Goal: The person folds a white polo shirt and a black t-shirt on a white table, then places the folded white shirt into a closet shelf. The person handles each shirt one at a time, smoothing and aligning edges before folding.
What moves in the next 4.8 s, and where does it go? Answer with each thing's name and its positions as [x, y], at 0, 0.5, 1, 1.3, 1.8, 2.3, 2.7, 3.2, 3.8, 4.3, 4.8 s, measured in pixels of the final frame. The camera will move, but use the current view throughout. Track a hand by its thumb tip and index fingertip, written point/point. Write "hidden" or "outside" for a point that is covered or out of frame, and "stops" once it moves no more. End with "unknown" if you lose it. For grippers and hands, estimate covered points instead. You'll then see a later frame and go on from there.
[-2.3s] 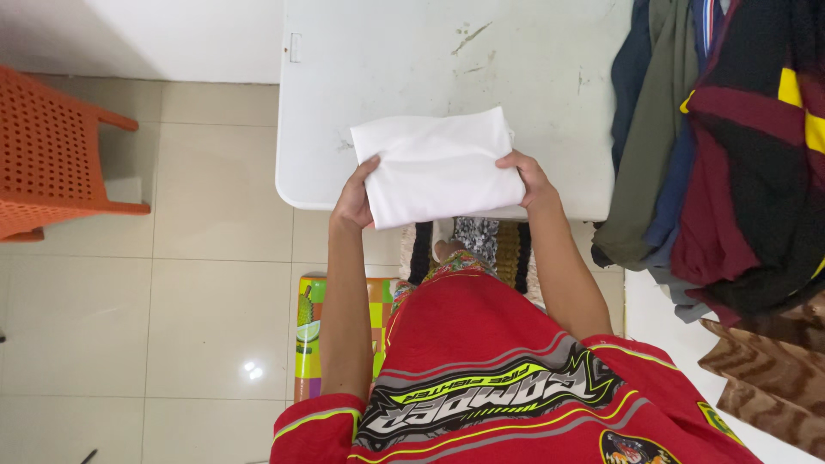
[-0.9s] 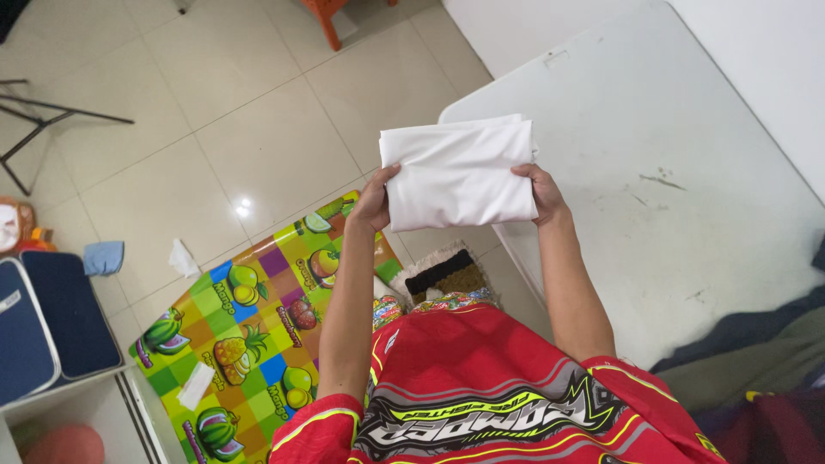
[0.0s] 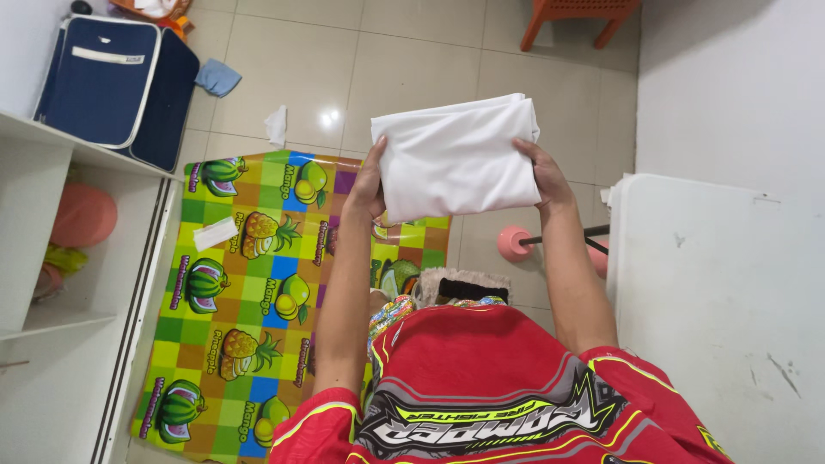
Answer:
folded white polo shirt: [458, 159] [334, 139] [190, 155] [132, 185] [43, 208] [3, 209] outside outside outside outside outside
left hand: [384, 138]/[406, 140] [248, 137]/[280, 131] [93, 190]/[128, 169] [55, 232]/[76, 212] outside outside outside outside outside outside outside
right hand: [517, 142]/[502, 138] [378, 105]/[366, 106] [229, 104]/[226, 110] [163, 126]/[165, 133] [55, 141]/[64, 154] [13, 142]/[35, 159] outside outside outside outside outside

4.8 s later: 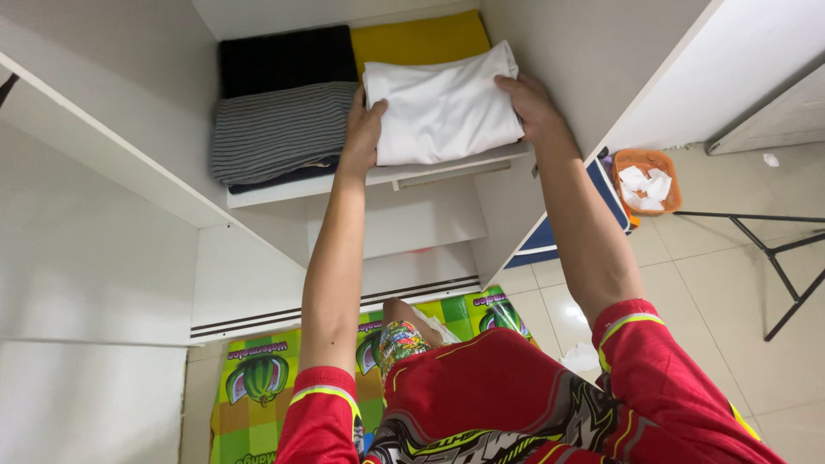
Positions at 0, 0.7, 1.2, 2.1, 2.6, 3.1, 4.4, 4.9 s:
left hand: [385, 103]/[367, 85] [378, 100]/[365, 72] [403, 98]/[397, 61] [399, 101]/[381, 84] [373, 101]/[354, 78] [397, 165]/[362, 130] [230, 450]/[194, 424] outside
right hand: [497, 78]/[493, 75] [489, 86]/[498, 65] [470, 73]/[472, 46] [469, 96]/[489, 73] [484, 113]/[501, 79] [492, 160]/[501, 119] [334, 334]/[316, 284] outside/[227, 419]

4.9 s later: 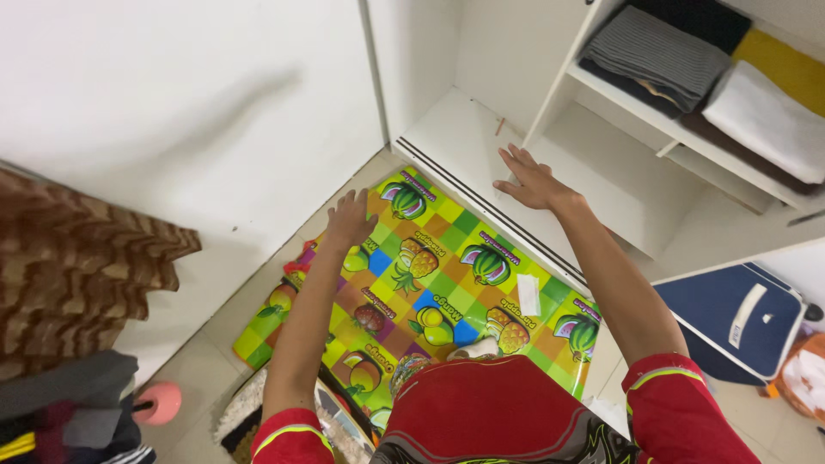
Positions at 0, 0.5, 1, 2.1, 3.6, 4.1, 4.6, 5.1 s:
left hand: [377, 217]/[363, 188] [263, 287]/[234, 260] [175, 377]/[134, 362] outside outside outside outside outside
right hand: [497, 184]/[502, 150] [373, 220]/[366, 181] [258, 274]/[239, 236] [23, 418]/outside outside outside outside outside

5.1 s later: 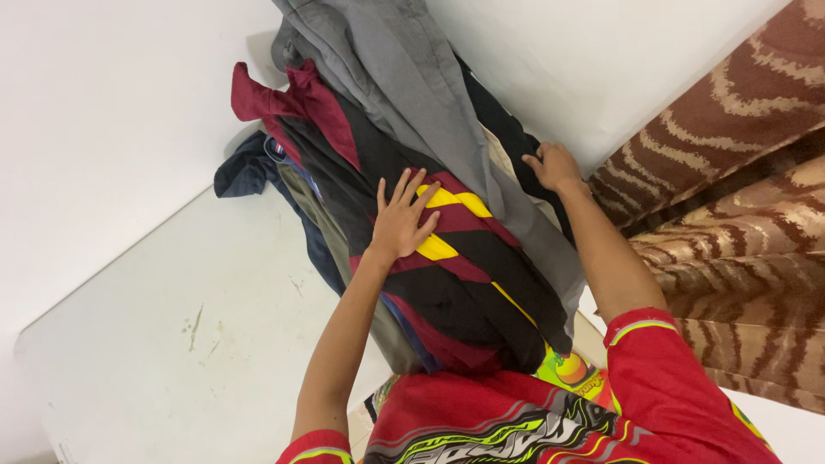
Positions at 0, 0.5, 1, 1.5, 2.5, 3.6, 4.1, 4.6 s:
black t-shirt: [513, 139] [521, 93] [505, 214] [442, 254] [301, 334] [264, 357] [243, 324] [241, 332]
left hand: [437, 215]/[436, 184] [436, 213]/[435, 183] [436, 224]/[446, 213] [362, 316]/[371, 284] [179, 352]/[213, 328] [112, 402]/[135, 375] [43, 396]/[45, 376] [33, 410]/[59, 413]
right hand: [524, 158]/[541, 154] [560, 58]/[567, 74] [335, 382]/[356, 360] [453, 311]/[455, 283] [186, 374]/[198, 338] [215, 396]/[210, 371] [189, 362]/[178, 323] [191, 344]/[188, 322]

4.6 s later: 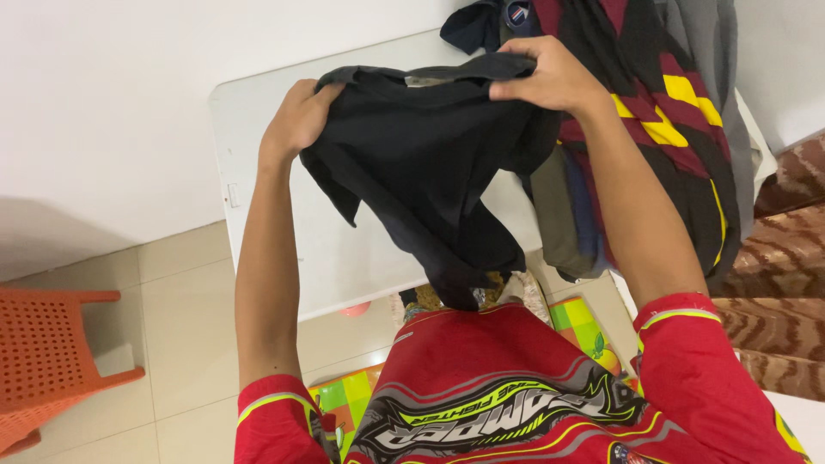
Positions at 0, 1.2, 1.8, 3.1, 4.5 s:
black t-shirt: [425, 157] [460, 248] [467, 315] [418, 225] [391, 170]
left hand: [344, 91]/[340, 114] [364, 260]/[361, 236] [357, 290]/[351, 285] [383, 228]/[354, 203] [351, 170]/[329, 148]
right hand: [499, 91]/[500, 73] [554, 213]/[534, 178] [549, 217]/[539, 202] [446, 211]/[454, 176] [488, 118]/[497, 116]

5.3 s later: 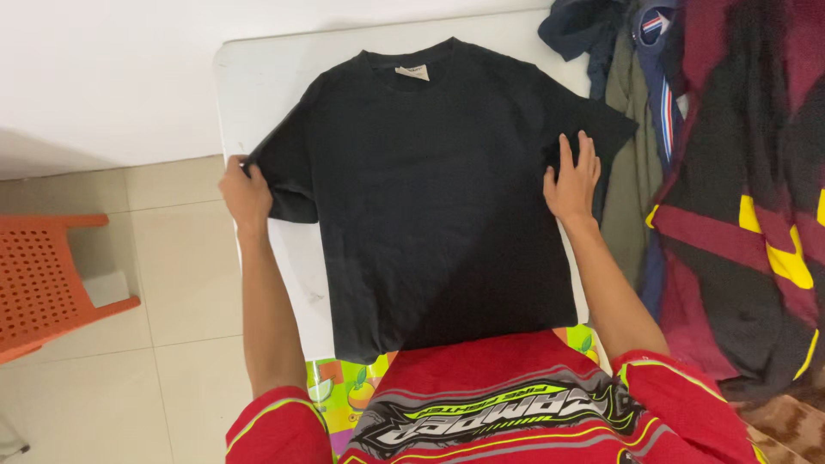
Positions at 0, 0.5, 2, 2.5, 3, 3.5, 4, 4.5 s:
black t-shirt: [436, 200] [427, 201] [439, 208] [433, 211] [419, 215] [410, 224] stops
left hand: [253, 161]/[243, 158] [252, 188]/[220, 206] [350, 287]/[353, 280] [310, 285]/[300, 275] [289, 298]/[275, 294] [315, 325]/[289, 323] [317, 370]/[307, 372] [334, 241]/[308, 218]
right hand: [547, 171]/[563, 138] [500, 230]/[516, 199] [554, 288]/[553, 278] [576, 285]/[574, 280] [567, 297]/[574, 290] [507, 297]/[522, 266] [479, 287]/[494, 251] [486, 220]/[512, 176]

